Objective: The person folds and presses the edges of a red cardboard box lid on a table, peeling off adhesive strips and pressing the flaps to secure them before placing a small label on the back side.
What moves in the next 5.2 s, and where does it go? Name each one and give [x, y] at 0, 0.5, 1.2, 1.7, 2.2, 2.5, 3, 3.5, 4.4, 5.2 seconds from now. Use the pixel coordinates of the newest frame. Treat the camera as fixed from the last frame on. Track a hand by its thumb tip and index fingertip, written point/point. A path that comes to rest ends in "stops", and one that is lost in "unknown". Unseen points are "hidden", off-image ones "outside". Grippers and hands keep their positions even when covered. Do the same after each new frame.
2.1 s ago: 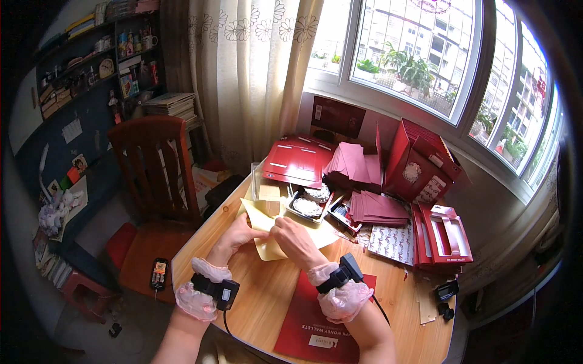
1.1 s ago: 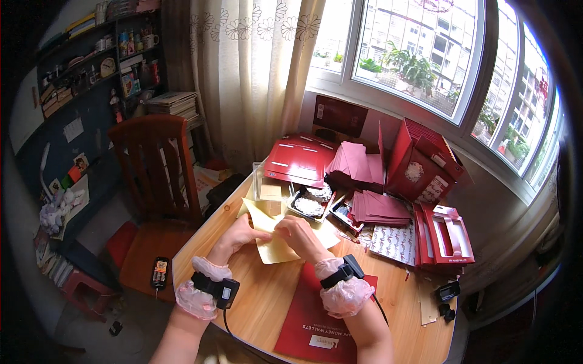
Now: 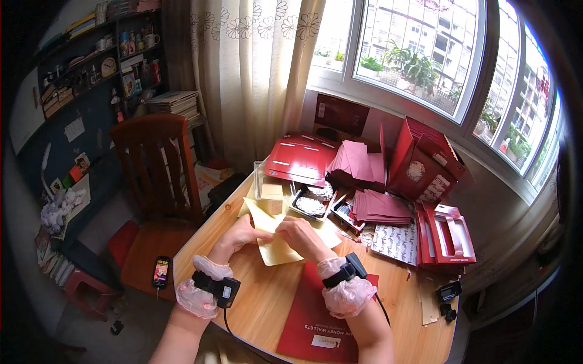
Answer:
small clear adhesive sticker: hidden hidden hidden hidden hidden hidden hidden hidden [328, 215] [307, 230]
left hand: [272, 236]/[272, 217] [274, 236]/[271, 214] [274, 238]/[274, 220] [273, 234]/[272, 218] [271, 233]/[273, 220] [271, 234]/[273, 219] [273, 236]/[273, 220] [273, 238]/[273, 223] [301, 228]/[302, 230] [297, 222]/[297, 227]
right hand: [281, 232]/[280, 230] [280, 234]/[281, 235] [277, 233]/[284, 231] [281, 231]/[278, 232] [282, 231]/[279, 231] [282, 232]/[279, 232] [280, 233]/[279, 234] [278, 236]/[281, 235] [326, 215]/[329, 216] [314, 237]/[313, 233]

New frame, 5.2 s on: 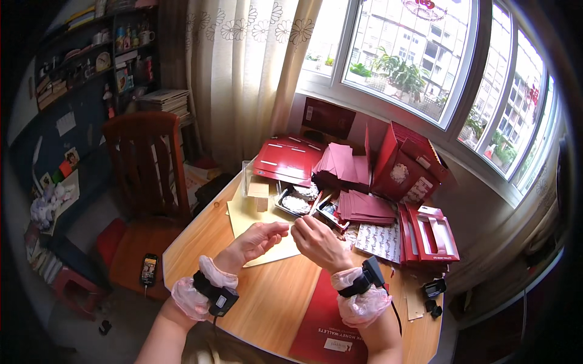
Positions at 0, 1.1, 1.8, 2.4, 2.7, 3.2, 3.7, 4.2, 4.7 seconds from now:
red cardboard window box: [335, 318] [335, 318] [335, 318] [335, 318] [340, 313] [341, 294] [346, 292] [332, 313] [329, 312]
small clear adhesive sticker: [293, 227] [318, 240] [337, 247] hidden hidden hidden hidden [359, 274] [352, 274]
left hand: [283, 220]/[283, 224] [302, 246]/[303, 245] [306, 252]/[309, 247] [324, 286]/[324, 253] [326, 276]/[327, 262] [338, 253]/[339, 249] [337, 254]/[341, 242] [335, 267]/[337, 262] [333, 267]/[335, 263]
right hand: [299, 234]/[299, 229] [318, 238]/[318, 235] [336, 248]/[339, 248] [363, 293]/[386, 253] [364, 286]/[385, 246] [386, 271]/[409, 232] [390, 267]/[407, 232] [364, 278]/[368, 271] [356, 276]/[360, 270]

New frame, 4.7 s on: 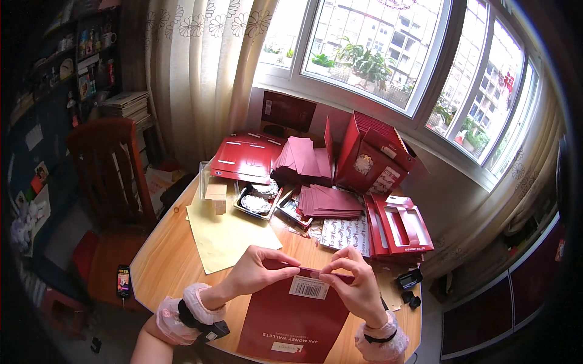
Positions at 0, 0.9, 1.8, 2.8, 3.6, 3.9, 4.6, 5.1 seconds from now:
red cardboard window box: [297, 316] [299, 317] [296, 315] [298, 318] [294, 327] [301, 290] [307, 270] [306, 274]
left hand: [296, 269]/[299, 264] [296, 271]/[299, 266] [294, 270]/[298, 264] [296, 273]/[301, 267] [302, 281]/[308, 275] [277, 245]/[283, 240] [267, 250]/[275, 242] [267, 254]/[275, 247]
right hand: [322, 277]/[325, 270] [322, 274]/[325, 268] [331, 266]/[334, 256] [331, 279]/[338, 278] [316, 278]/[322, 276] [346, 246]/[350, 235] [344, 272]/[352, 252] [343, 276]/[352, 258]

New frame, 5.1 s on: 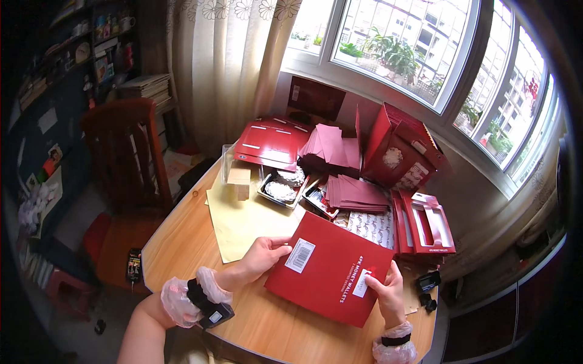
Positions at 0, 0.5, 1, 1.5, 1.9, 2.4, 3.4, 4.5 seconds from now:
red cardboard window box: [329, 269] [330, 270] [332, 270] [329, 269] [337, 271] [336, 264] [326, 279] [312, 259]
left hand: [290, 245]/[298, 238] [291, 247]/[300, 239] [290, 255]/[302, 241] [287, 241]/[294, 245] [295, 255]/[305, 242] [289, 243]/[297, 241] [297, 251]/[302, 252] [285, 236]/[285, 224]
right hand: [367, 274]/[377, 255] [368, 274]/[379, 256] [369, 273]/[379, 256] [366, 274]/[377, 255] [372, 270]/[382, 256] [395, 261]/[399, 244] [366, 274]/[361, 268] [365, 268]/[352, 269]

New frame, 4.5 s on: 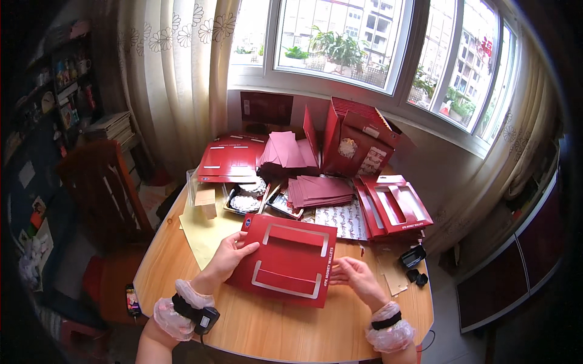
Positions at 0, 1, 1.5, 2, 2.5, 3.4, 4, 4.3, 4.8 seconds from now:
red cardboard window box: [287, 259] [295, 271] [291, 279] [291, 281] [292, 282] [291, 288] stops
left hand: [257, 242]/[255, 232] [266, 255]/[276, 257] [266, 253]/[283, 262] [271, 259]/[286, 262] [274, 264]/[288, 269] [278, 265]/[290, 266] [291, 300]/[303, 275] [288, 296]/[298, 274] [285, 295]/[300, 285]
right hand: [341, 257]/[329, 260] [340, 262]/[332, 271] [308, 287]/[311, 267] [303, 297]/[308, 263] [303, 298]/[307, 268] [301, 299]/[307, 278] [299, 297]/[307, 279] [302, 299]/[307, 279] [310, 298]/[306, 281]

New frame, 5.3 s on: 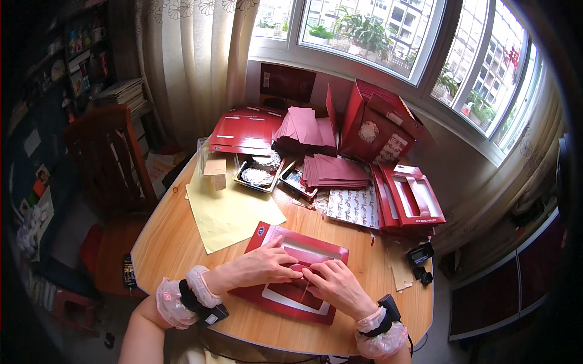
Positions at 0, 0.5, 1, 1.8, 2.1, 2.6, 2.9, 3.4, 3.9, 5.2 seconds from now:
red cardboard window box: [291, 273] [291, 274] [288, 278] [288, 276] [288, 276] [288, 276] [289, 281] [288, 287] stops
left hand: [289, 279]/[299, 274] [289, 279]/[298, 275] [294, 287]/[306, 266] [290, 284]/[302, 274] [288, 284]/[301, 279] [290, 285]/[299, 279] [287, 287]/[304, 272] [282, 291]/[298, 272] [282, 291]/[296, 276] [289, 291]/[286, 282]
right hand: [310, 287]/[306, 269] [310, 289]/[307, 268] [311, 290]/[311, 264] [315, 288]/[311, 275] [315, 287]/[310, 274] [313, 289]/[309, 274] [312, 292]/[308, 269] [312, 297]/[309, 274] [310, 299]/[311, 284] [298, 296]/[307, 292]

